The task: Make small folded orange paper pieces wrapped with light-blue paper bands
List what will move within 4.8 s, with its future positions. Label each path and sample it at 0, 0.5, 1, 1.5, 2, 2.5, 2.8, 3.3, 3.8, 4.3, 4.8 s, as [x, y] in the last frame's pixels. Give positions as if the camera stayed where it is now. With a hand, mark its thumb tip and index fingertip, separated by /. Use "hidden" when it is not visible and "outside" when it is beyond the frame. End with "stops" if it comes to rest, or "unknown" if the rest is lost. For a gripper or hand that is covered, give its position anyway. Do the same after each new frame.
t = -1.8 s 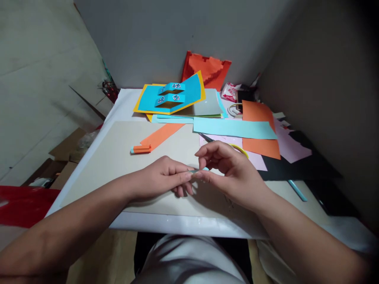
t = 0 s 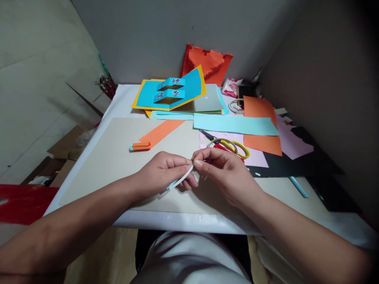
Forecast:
narrow light-blue paper strip: [182, 178] [183, 178] [184, 178] [186, 177] [185, 176] [181, 178] [178, 182] [190, 162] [190, 156] [195, 158] [200, 154]
left hand: [195, 168]/[197, 184] [193, 167]/[196, 182] [193, 167]/[196, 182] [191, 168]/[195, 181] [189, 169]/[194, 182] [193, 165]/[195, 183] [197, 168]/[195, 184] [194, 166]/[195, 181] [193, 161]/[194, 175] [196, 165]/[195, 179] [193, 163]/[190, 176]
right hand: [193, 161]/[197, 165] [193, 160]/[197, 164] [192, 160]/[197, 164] [190, 160]/[195, 163] [190, 160]/[196, 164] [191, 160]/[194, 163] [192, 161]/[193, 163] [194, 160]/[194, 159] [193, 162]/[191, 143] [202, 152]/[205, 155] [206, 148]/[210, 140]

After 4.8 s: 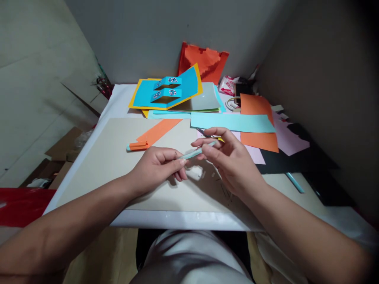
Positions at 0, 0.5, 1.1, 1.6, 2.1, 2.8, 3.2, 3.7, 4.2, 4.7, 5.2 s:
narrow light-blue paper strip: [195, 152] [197, 153] [184, 165] [184, 168] [185, 170] [187, 169] [191, 163] [190, 161] [187, 159] [190, 149] [192, 151]
left hand: [189, 161]/[187, 174] [187, 160]/[184, 171] [185, 169]/[182, 179] [184, 172]/[184, 183] [185, 174]/[183, 186] [185, 174]/[183, 185] [182, 171]/[181, 181] [182, 168]/[183, 178] [183, 160]/[186, 169] [175, 154]/[180, 150] [141, 153]/[138, 154]
right hand: [201, 146]/[206, 138] [197, 150]/[202, 148] [192, 163]/[189, 168] [192, 168]/[189, 171] [192, 170]/[191, 175] [195, 166]/[195, 170] [197, 156]/[198, 150] [200, 146]/[207, 154] [191, 159]/[193, 161] [195, 155]/[199, 152] [197, 155]/[202, 153]

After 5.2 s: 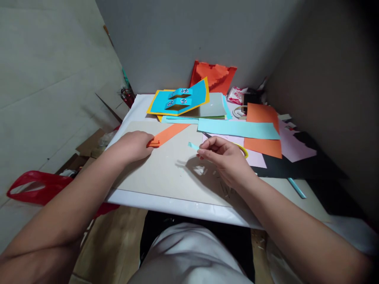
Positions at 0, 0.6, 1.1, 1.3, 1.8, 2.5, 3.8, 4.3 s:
narrow light-blue paper strip: [195, 148] [198, 147] [204, 143] [199, 147] [202, 148] [201, 149] stops
small pleated orange paper piece with a light-blue band: [153, 144] [170, 141] [189, 151] [186, 151] [183, 145] [189, 150] stops
left hand: [155, 149]/[152, 150] [173, 146]/[169, 153] [193, 153]/[196, 159] [191, 155]/[192, 162] [189, 149]/[191, 154] [195, 159]/[193, 157] [194, 160]/[195, 158] [192, 160]/[195, 158]
right hand: [199, 151]/[203, 150] [200, 151]/[201, 145] [204, 147]/[212, 147] [201, 151]/[205, 149] [200, 149]/[201, 143] [197, 150]/[203, 152] stops

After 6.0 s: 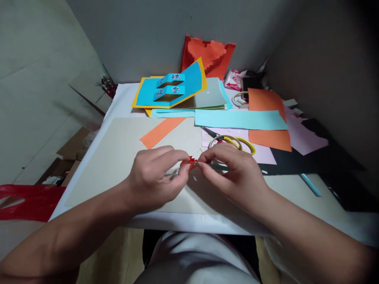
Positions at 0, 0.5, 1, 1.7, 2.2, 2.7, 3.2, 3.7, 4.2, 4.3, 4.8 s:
narrow light-blue paper strip: [197, 163] [208, 170] [207, 167] [202, 169] [203, 170] [204, 169] [205, 167] [206, 168] [202, 172] stops
small pleated orange paper piece with a light-blue band: [191, 164] [189, 170] [191, 172] [187, 179] [187, 179] [188, 180] [188, 180] [188, 182] [190, 185] [190, 184] [194, 178]
left hand: [183, 164]/[187, 164] [183, 171]/[185, 171] [181, 170]/[191, 171] [182, 170]/[187, 185] [183, 171]/[185, 185] [183, 172]/[185, 186] [185, 171]/[188, 182] [188, 172]/[190, 180] [186, 176]/[189, 189] [185, 176]/[191, 187] [184, 179]/[194, 184]
right hand: [202, 163]/[202, 170] [196, 169]/[198, 174] [197, 167]/[196, 172] [198, 167]/[196, 174] [198, 169]/[195, 174] [198, 168]/[195, 175] [198, 167]/[195, 173] [198, 167]/[196, 175] [203, 173]/[194, 173] [203, 175]/[193, 172] [202, 180]/[191, 173]

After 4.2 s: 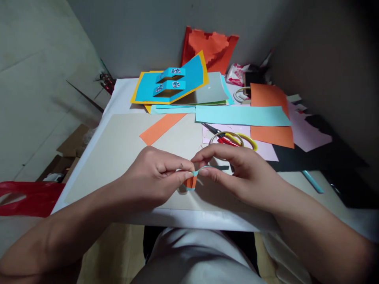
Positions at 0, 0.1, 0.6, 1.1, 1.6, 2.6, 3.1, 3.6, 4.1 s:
small pleated orange paper piece with a light-blue band: [191, 181] [191, 181] [195, 175] [194, 164] [194, 167] [192, 162] stops
left hand: [187, 173]/[190, 186] [186, 172]/[192, 184] [184, 176]/[195, 180] [184, 169]/[192, 176] [187, 173]/[194, 175] unknown
right hand: [204, 170]/[195, 169] [204, 171]/[194, 168] [203, 176]/[192, 169] [207, 171]/[200, 173] [205, 173]/[201, 176] [203, 167]/[199, 167] [201, 168]/[197, 170] [204, 165]/[203, 169] [204, 165]/[203, 172]

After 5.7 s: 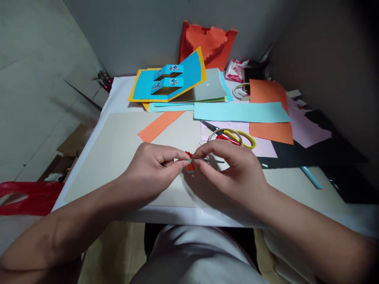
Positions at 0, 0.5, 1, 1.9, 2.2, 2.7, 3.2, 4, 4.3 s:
narrow light-blue paper strip: [198, 159] [203, 162] [195, 161] [202, 160] [202, 160] [200, 174] [197, 179] [196, 188] [195, 190]
small pleated orange paper piece with a light-blue band: [189, 163] [188, 168] [186, 159] [188, 162] [185, 162] [186, 162] [186, 167] [185, 175] [185, 175]
left hand: [186, 161]/[192, 165] [185, 162]/[187, 169] [180, 158]/[185, 165] [182, 160]/[184, 164] [183, 164]/[184, 168] [184, 167]/[182, 173] [186, 170]/[181, 178] [184, 177]/[182, 184] [185, 179]/[181, 184]
right hand: [201, 160]/[197, 163] [197, 161]/[197, 163] [192, 166]/[197, 164] [194, 164]/[195, 165] [194, 163]/[193, 165] [195, 162]/[194, 166] [196, 170]/[191, 174] [195, 176]/[191, 179] [193, 176]/[189, 178]

